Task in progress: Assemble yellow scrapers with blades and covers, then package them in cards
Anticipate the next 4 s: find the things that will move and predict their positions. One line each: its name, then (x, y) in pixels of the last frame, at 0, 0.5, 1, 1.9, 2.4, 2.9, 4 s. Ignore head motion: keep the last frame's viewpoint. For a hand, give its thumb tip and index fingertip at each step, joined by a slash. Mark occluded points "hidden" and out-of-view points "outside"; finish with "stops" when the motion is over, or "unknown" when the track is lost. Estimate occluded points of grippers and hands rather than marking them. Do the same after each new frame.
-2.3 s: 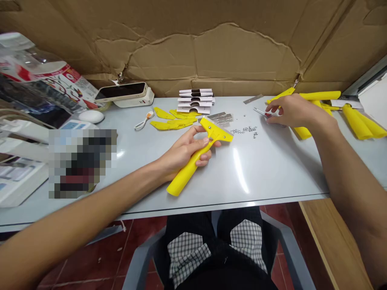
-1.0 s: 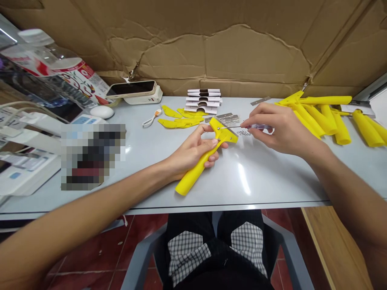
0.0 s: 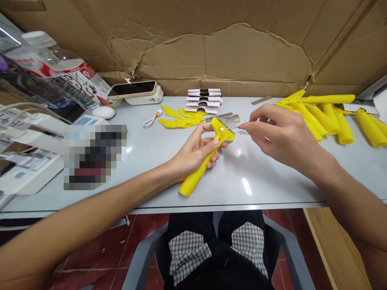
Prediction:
right hand: (250, 132)/(239, 132) (254, 129)/(237, 132) (248, 131)/(242, 128) (252, 132)/(244, 126) (252, 132)/(247, 126) (252, 132)/(247, 124) (252, 129)/(250, 125)

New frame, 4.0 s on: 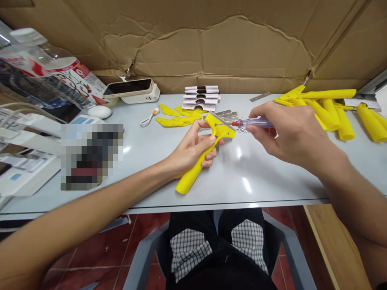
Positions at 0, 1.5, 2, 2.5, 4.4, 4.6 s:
clear-handled screwdriver: (244, 122) (244, 124) (243, 125) (243, 125) hidden (273, 114)
left hand: (222, 136)/(209, 129) (222, 136)/(210, 130) (222, 138)/(212, 134) (222, 138)/(212, 134) (221, 137)/(224, 133) (220, 138)/(222, 133)

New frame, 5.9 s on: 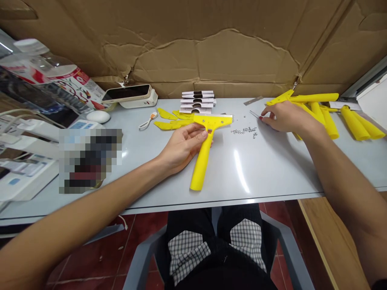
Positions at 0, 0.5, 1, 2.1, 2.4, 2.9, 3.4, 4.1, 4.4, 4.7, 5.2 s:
yellow scraper with blade: (205, 150) (212, 150) (214, 149) (219, 140) (220, 142) (219, 141) (226, 131) (256, 95) (250, 100) (247, 109) (242, 116)
clear-handled screwdriver: (264, 119) (259, 129) stops
black and white packaging card: (198, 93) (198, 93) (198, 93) (198, 93) (198, 93) (199, 94) (200, 64) (231, 134) (229, 132) (224, 133) (223, 144)
left hand: (212, 132)/(206, 128) (216, 134)/(210, 128) (219, 138)/(211, 125) (191, 90)/(183, 91) (191, 91)/(181, 83) (189, 96)/(183, 89) (178, 77)/(174, 76) (217, 141)/(208, 145) (220, 133)/(209, 137) (216, 126)/(209, 130) (221, 140)/(212, 126)
right hand: (264, 120)/(262, 117) (223, 144)/(229, 152) (207, 166)/(217, 166) (209, 161)/(220, 157) (209, 159)/(219, 157) (209, 159)/(220, 157) (214, 145)/(225, 145) (242, 104)/(249, 109) (233, 115)/(240, 113) (227, 123)/(236, 119) (225, 131)/(231, 126)

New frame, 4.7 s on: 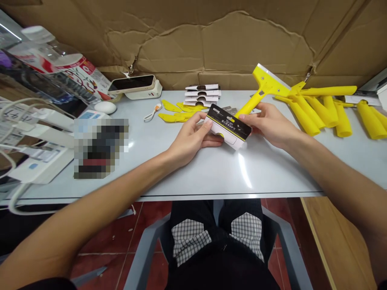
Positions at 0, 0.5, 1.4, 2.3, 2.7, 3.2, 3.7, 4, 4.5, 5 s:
yellow scraper with blade: (253, 102) (247, 109) (240, 118) (238, 114) (214, 145) (215, 133) (214, 142) (228, 153) (231, 156) (231, 157)
black and white packaging card: (227, 126) (226, 138) (227, 144) (224, 132) (220, 131) (213, 119) (204, 110) (221, 120) (222, 126) (222, 131)
left hand: (220, 119)/(213, 123) (225, 134)/(216, 119) (229, 150)/(223, 132) (226, 140)/(216, 122) (225, 137)/(212, 117) (219, 124)/(201, 99) (205, 113)/(194, 101) (208, 126)/(210, 110) (213, 128)/(218, 123) (215, 130)/(218, 129)
right hand: (232, 117)/(241, 112) (229, 125)/(236, 120) (235, 106)/(240, 112) (251, 90)/(259, 104) (230, 108)/(239, 119) (215, 159)/(211, 137) (216, 161)/(216, 131) (220, 136)/(231, 116) (224, 141)/(226, 116) (235, 137)/(227, 131)

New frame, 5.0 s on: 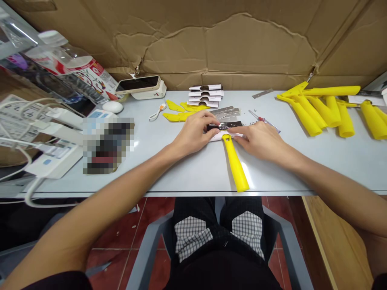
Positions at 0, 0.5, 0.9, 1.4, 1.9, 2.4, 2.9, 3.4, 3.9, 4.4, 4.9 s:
yellow scraper with blade: (233, 155) (232, 154) (233, 151) (233, 151) (233, 151) (233, 151) (233, 153) (232, 154) (308, 182) outside (386, 119)
black and white packaging card: (224, 130) (224, 129) (225, 128) (225, 128) (225, 128) (225, 128) (225, 129) (222, 141) (283, 165) outside (370, 94)
left hand: (217, 130)/(220, 129) (216, 138)/(221, 124) (204, 150)/(206, 134) (205, 160)/(207, 142) (204, 161)/(207, 141) (204, 160)/(202, 141) (204, 160)/(203, 141) (203, 160)/(203, 141) stops
right hand: (236, 136)/(229, 131) (236, 134)/(229, 130) (240, 136)/(234, 123) (251, 156)/(248, 138) (252, 155)/(250, 138) (251, 155)/(250, 138) (235, 146)/(236, 135) (238, 153)/(224, 144) (301, 180)/(281, 171) outside (363, 99)/(377, 92)

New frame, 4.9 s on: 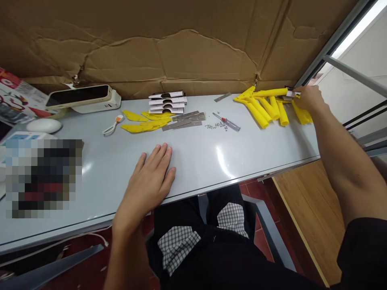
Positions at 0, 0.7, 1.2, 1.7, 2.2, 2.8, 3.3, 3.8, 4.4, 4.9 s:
yellow scraper with blade: (300, 110) (290, 111) stops
clear-handled screwdriver: (227, 122) (227, 122) (227, 122) (227, 122) (227, 122) (222, 118) (214, 123) stops
yellow scraper handle: (266, 93) (264, 93) (274, 81) (241, 102) (197, 151) (203, 153) stops
left hand: (173, 167)/(172, 149) (173, 167)/(174, 151) (173, 167)/(174, 151) (172, 155)/(175, 134) (187, 137)/(188, 131) (190, 137)/(192, 132) (96, 81)/(124, 90) (96, 89)/(116, 98) (125, 101)/(138, 109) (178, 138)/(179, 132)
right hand: (292, 97)/(299, 91) (276, 94)/(279, 91) (291, 72)/(304, 88) (254, 110)/(258, 107) (205, 167)/(208, 164) (229, 121)/(228, 120) (229, 101)/(229, 107) (236, 86)/(227, 100) (232, 87)/(227, 100) (218, 116)/(220, 124)

